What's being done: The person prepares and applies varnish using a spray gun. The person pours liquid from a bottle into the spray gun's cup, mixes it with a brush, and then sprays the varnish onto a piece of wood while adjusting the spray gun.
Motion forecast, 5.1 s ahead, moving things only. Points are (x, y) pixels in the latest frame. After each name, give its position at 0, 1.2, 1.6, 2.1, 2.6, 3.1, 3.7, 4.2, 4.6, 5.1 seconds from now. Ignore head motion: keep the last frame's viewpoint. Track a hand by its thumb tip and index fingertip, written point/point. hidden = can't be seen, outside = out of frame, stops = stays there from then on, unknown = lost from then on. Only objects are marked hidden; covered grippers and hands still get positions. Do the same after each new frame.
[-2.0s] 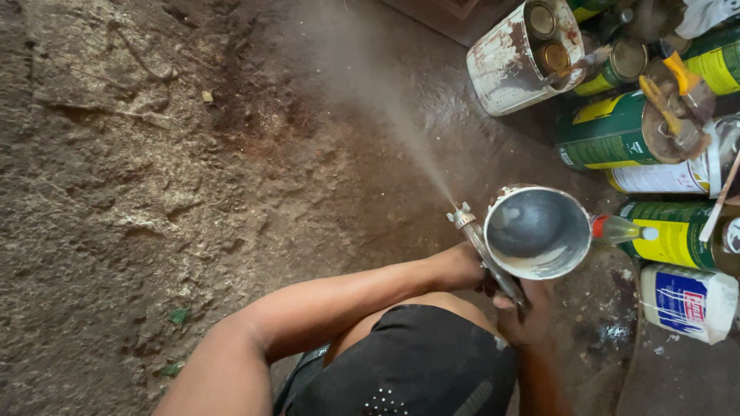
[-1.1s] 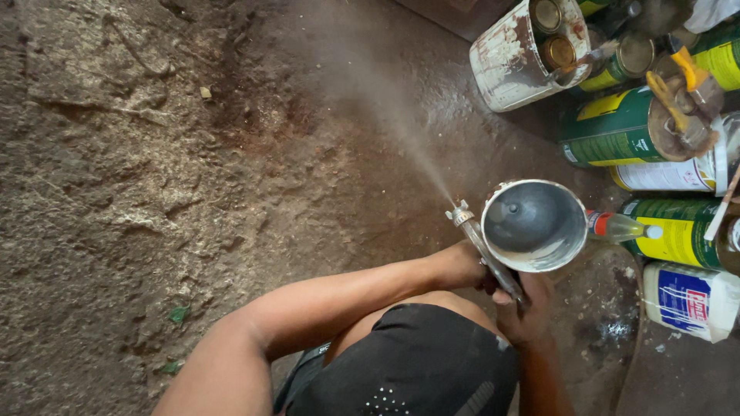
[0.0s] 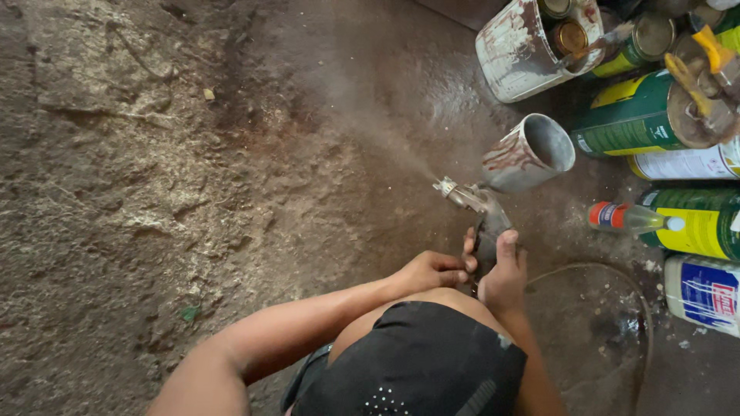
metal spray gun with cup: (495, 202) (491, 210) (489, 211) (495, 217) (496, 218) (499, 217) (499, 209) (465, 199) (527, 148) (688, 209)
thin air hose: (624, 275) (624, 275) (624, 275) (624, 275) (624, 275) (624, 275) (624, 275) (624, 275) (710, 384) outside
left hand: (464, 278)/(471, 273) (462, 283)/(468, 277) (462, 284)/(466, 279) (464, 284)/(474, 278) (467, 289)/(476, 288) (466, 288)/(481, 281) (464, 284)/(473, 273) (476, 227)/(481, 222) (517, 190)/(521, 189) (671, 243)/(665, 231)
right hand: (518, 228)/(475, 235) (514, 245)/(473, 244) (509, 254)/(470, 247) (517, 263)/(473, 255) (523, 266)/(477, 255) (529, 268)/(478, 253) (510, 258)/(476, 241) (455, 246)/(467, 217) (521, 355)/(514, 327) outside

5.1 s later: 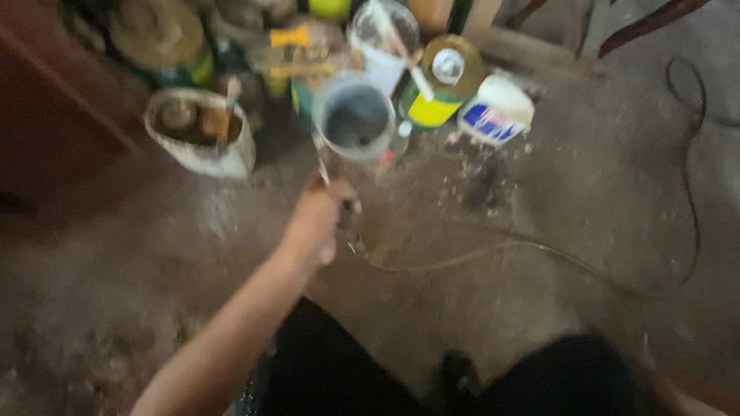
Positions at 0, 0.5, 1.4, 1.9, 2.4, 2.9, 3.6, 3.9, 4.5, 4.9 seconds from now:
metal spray gun with cup: (335, 159) (399, 154) (451, 146) (412, 65) (457, 57) (484, 72) (480, 84) stops
long white stirring stick: (401, 51) (401, 51) (401, 51) (401, 51) (475, 5) (580, 87) (548, 91) (554, 91) (557, 91) (567, 93)
thin air hose: (515, 243) (613, 169) (575, 151) stops
left hand: (348, 187)/(349, 176) (413, 167)/(410, 163) (474, 150)/(462, 152) (433, 86)/(426, 85) (467, 91)/(457, 85) (490, 94)/(483, 96) (491, 106)/(477, 99) stops
right hand: (576, 341)/(584, 329) (530, 178)/(527, 160) (550, 231)/(553, 236) (406, 107)/(424, 83) (510, 68)/(510, 60) (598, 91)/(596, 88) (542, 96)/(540, 94) (549, 93)/(547, 91) (553, 95)/(553, 91) (555, 96)/(556, 93)

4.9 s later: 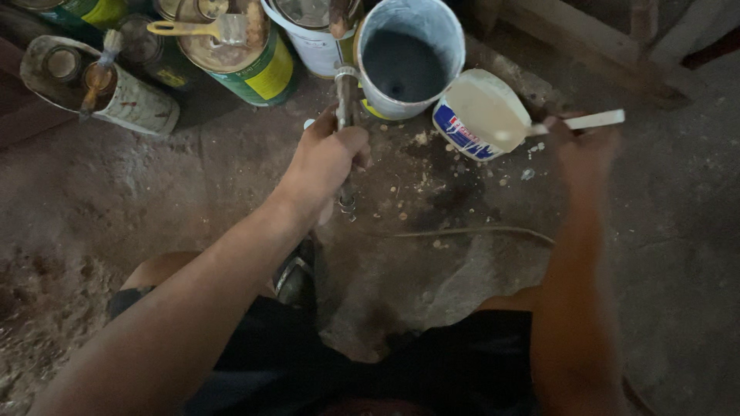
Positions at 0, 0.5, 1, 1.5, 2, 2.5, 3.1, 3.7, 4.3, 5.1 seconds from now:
metal spray gun with cup: (360, 101) (358, 102) (352, 101) (349, 100) (340, 102) (328, 102) (328, 101) (340, 99) (340, 89) (285, 70)
long white stirring stick: (557, 126) (559, 125) (558, 125) (596, 107) (562, 116) (553, 123) (542, 113) (580, 117) (621, 133) (625, 132)
left hand: (358, 137)/(365, 121) (357, 139)/(365, 129) (356, 137)/(360, 130) (349, 137)/(354, 130) (340, 142)/(346, 137) (332, 143)/(336, 137) (334, 142)/(339, 133) (341, 139)/(346, 133) (343, 127)/(348, 120) (298, 107)/(304, 108)
right hand: (552, 121)/(558, 117) (556, 118)/(564, 115) (558, 123)/(566, 119) (615, 102)/(613, 107) (572, 112)/(577, 111) (549, 118)/(551, 113) (546, 110)/(552, 106) (588, 116)/(594, 113) (640, 138)/(640, 135) (667, 142)/(663, 137)

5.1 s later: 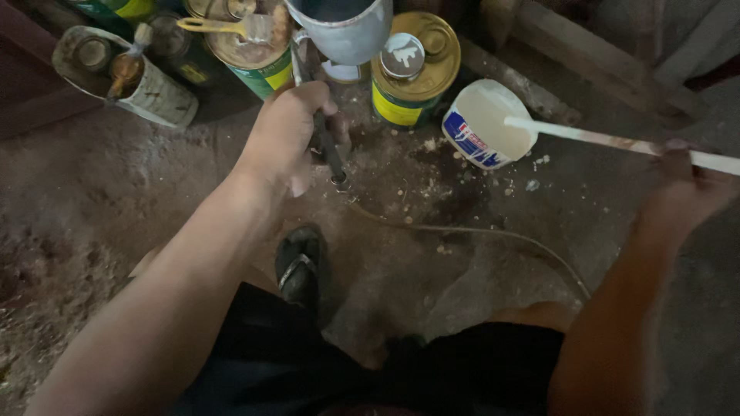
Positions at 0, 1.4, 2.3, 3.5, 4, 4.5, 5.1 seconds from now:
metal spray gun with cup: (314, 64) (279, 67) (265, 91) (299, 134) (297, 139) (369, 138) (442, 130)
long white stirring stick: (630, 144) (607, 93) hidden (339, 15) stops
cut white plastic jug with blue label: (489, 125) (489, 125) (489, 125) (485, 125) (492, 137) (561, 149) (677, 145)
left hand: (323, 98)/(329, 100) (290, 102)/(294, 99) (276, 129)/(281, 125) (311, 161)/(314, 155) (311, 164)/(314, 162) (365, 172)/(367, 160) (421, 160)/(421, 144)
right hand: (671, 156)/(667, 151) (664, 129)/(668, 124) (339, 60)/(336, 25) (474, 160)/(520, 136) (486, 167)/(530, 158) (554, 186)/(595, 172) (652, 214)/outside

